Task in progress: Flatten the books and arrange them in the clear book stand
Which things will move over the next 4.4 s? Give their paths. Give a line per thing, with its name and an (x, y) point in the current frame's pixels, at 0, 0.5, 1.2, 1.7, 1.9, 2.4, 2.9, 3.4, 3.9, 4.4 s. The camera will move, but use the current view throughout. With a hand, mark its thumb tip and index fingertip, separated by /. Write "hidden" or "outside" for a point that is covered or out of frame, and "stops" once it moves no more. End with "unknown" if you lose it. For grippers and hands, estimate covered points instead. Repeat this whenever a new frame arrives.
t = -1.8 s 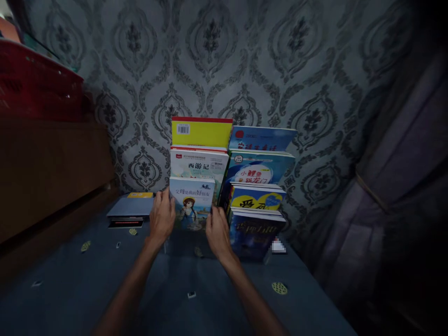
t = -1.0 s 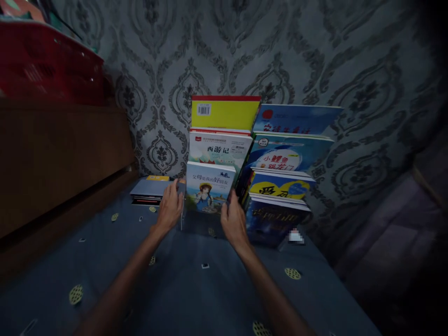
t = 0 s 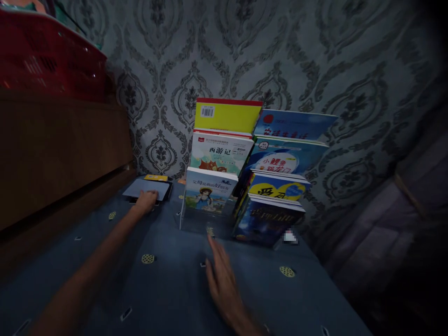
gray-blue notebook: (146, 189) (140, 209) (181, 293) (203, 310) (199, 304) (201, 303) (199, 292) (197, 295) stops
left hand: (154, 200)/(157, 196) (146, 221)/(149, 223) (198, 333)/(207, 318) (187, 286)/(193, 273) (181, 265)/(187, 254) (181, 265)/(186, 256) (177, 263)/(180, 253) (228, 295)/(228, 274) (179, 275)/(186, 258) (175, 273)/(183, 258)
right hand: (208, 262)/(210, 238) (205, 283)/(196, 263) (210, 282)/(197, 264) (206, 289)/(192, 272) (194, 299)/(184, 277) (233, 306)/(225, 279) (219, 276)/(211, 258) (227, 272)/(218, 258) (226, 276)/(216, 260) outside/(191, 303)

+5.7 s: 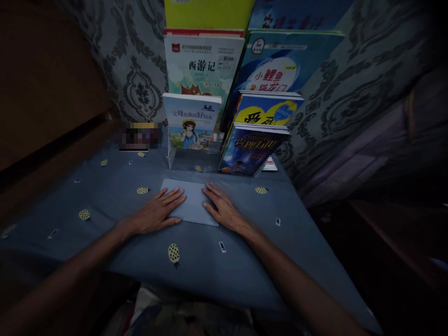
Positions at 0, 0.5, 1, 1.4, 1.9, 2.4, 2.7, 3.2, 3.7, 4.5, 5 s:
gray-blue notebook: (189, 202) (185, 201) (187, 201) (188, 201) (186, 199) (194, 192) (188, 208) (182, 209) stops
left hand: (179, 220)/(188, 198) (227, 246)/(229, 212) (183, 204)/(184, 187) (179, 212)/(179, 199) (179, 214)/(178, 213) (185, 181)/(175, 191) (177, 196)/(169, 201) (170, 196)/(176, 186) (172, 189)/(178, 181) (171, 197)/(177, 186) (163, 233)/(171, 211)
right hand: (203, 203)/(200, 189) (212, 191)/(205, 182) (206, 196)/(201, 187) (204, 201)/(200, 189) (207, 195)/(201, 190) (216, 184)/(213, 175) (205, 197)/(203, 192) (204, 206)/(199, 199) (175, 198)/(171, 186) (202, 195)/(200, 184) (198, 190)/(194, 180)

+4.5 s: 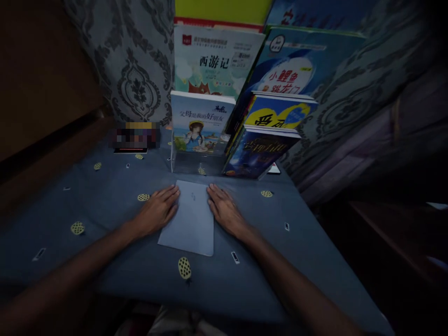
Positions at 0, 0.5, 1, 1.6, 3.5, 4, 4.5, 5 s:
gray-blue notebook: (190, 216) (189, 215) (190, 205) (191, 201) (191, 203) (199, 197) (200, 179) (199, 158)
left hand: (176, 205)/(181, 193) (170, 247)/(177, 222) (173, 236)/(178, 213) (185, 217)/(187, 198) unknown
right hand: (209, 202)/(204, 190) (203, 196)/(198, 185) (202, 189)/(196, 180) (208, 199)/(201, 188) (198, 199)/(204, 184) (208, 174)/(197, 172) (199, 185)/(202, 154) (222, 156)/(215, 144)

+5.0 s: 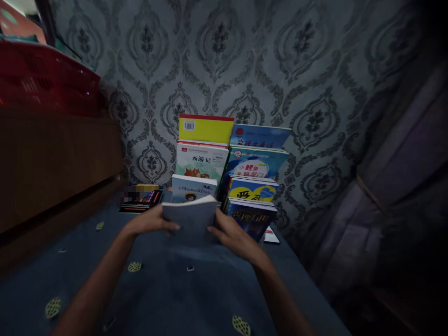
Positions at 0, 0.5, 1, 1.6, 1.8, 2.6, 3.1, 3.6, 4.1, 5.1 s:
gray-blue notebook: (190, 227) (192, 191) (193, 191) (193, 205) stops
black book with colorful pictures: (142, 198) (142, 198) (142, 198) (142, 198) (142, 198) (142, 198) (142, 198) (143, 198) (141, 199) (134, 294)
left hand: (182, 228)/(185, 217) (178, 181)/(178, 177) (178, 182)/(179, 176) (176, 194)/(177, 190) (176, 194)/(177, 190) (174, 194)/(176, 192) (173, 191)/(175, 191) (156, 207)/(154, 198) (152, 207)/(152, 201) outside/(134, 325)
right hand: (209, 226)/(204, 214) (214, 193)/(208, 191) (214, 193)/(208, 193) (211, 200)/(208, 199) (212, 200)/(210, 191) (212, 200)/(207, 194) (210, 201)/(206, 196) (213, 202)/(210, 200) (213, 202)/(209, 204) (111, 305)/(109, 289)

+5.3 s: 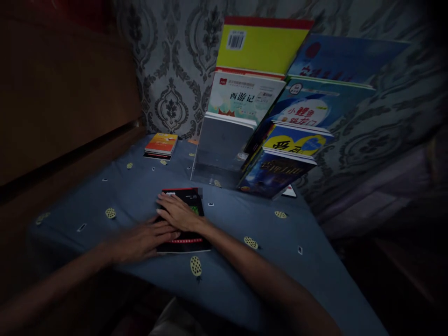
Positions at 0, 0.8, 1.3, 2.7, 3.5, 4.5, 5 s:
black book with colorful pictures: (183, 219) (186, 219) (185, 220) (199, 208) (200, 204) (200, 207) (202, 207)
left hand: (161, 250)/(183, 237) (166, 253)/(181, 221) (187, 210)/(190, 195) (216, 239)/(227, 234) (215, 234)/(226, 226) (183, 235)/(194, 220) (191, 239)/(196, 219)
right hand: (157, 211)/(154, 202) (198, 200)/(194, 190) (203, 196)/(198, 187) (210, 197)/(206, 190) (210, 195)/(203, 187) (209, 200)/(203, 189) (214, 250)/(200, 238)

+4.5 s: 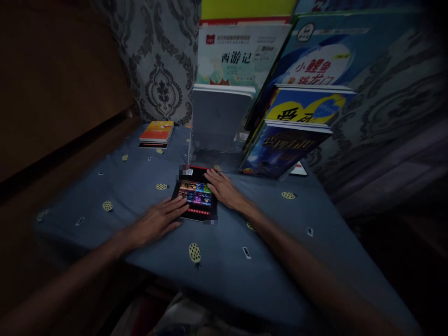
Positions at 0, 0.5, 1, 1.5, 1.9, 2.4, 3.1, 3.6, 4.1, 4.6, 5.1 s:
black book with colorful pictures: (196, 193) (197, 193) (200, 190) (198, 192) (198, 204) (191, 207) (203, 185) stops
left hand: (180, 223)/(191, 207) (188, 227)/(194, 206) (210, 225)/(216, 202) (206, 219)/(214, 210) (202, 236)/(211, 229) (175, 230)/(187, 228) (177, 189)/(181, 181) (224, 186)/(230, 179) (230, 182)/(232, 175) (225, 202)/(232, 195) (202, 213)/(214, 205)
right hand: (207, 186)/(201, 175) (212, 237)/(197, 225) (222, 227)/(210, 225) (234, 209)/(222, 201) (221, 215)/(208, 205) (224, 206)/(217, 193) (229, 211)/(217, 202) (229, 212)/(219, 202) (232, 206)/(223, 202) (231, 206)/(230, 200) (231, 207)/(223, 199)

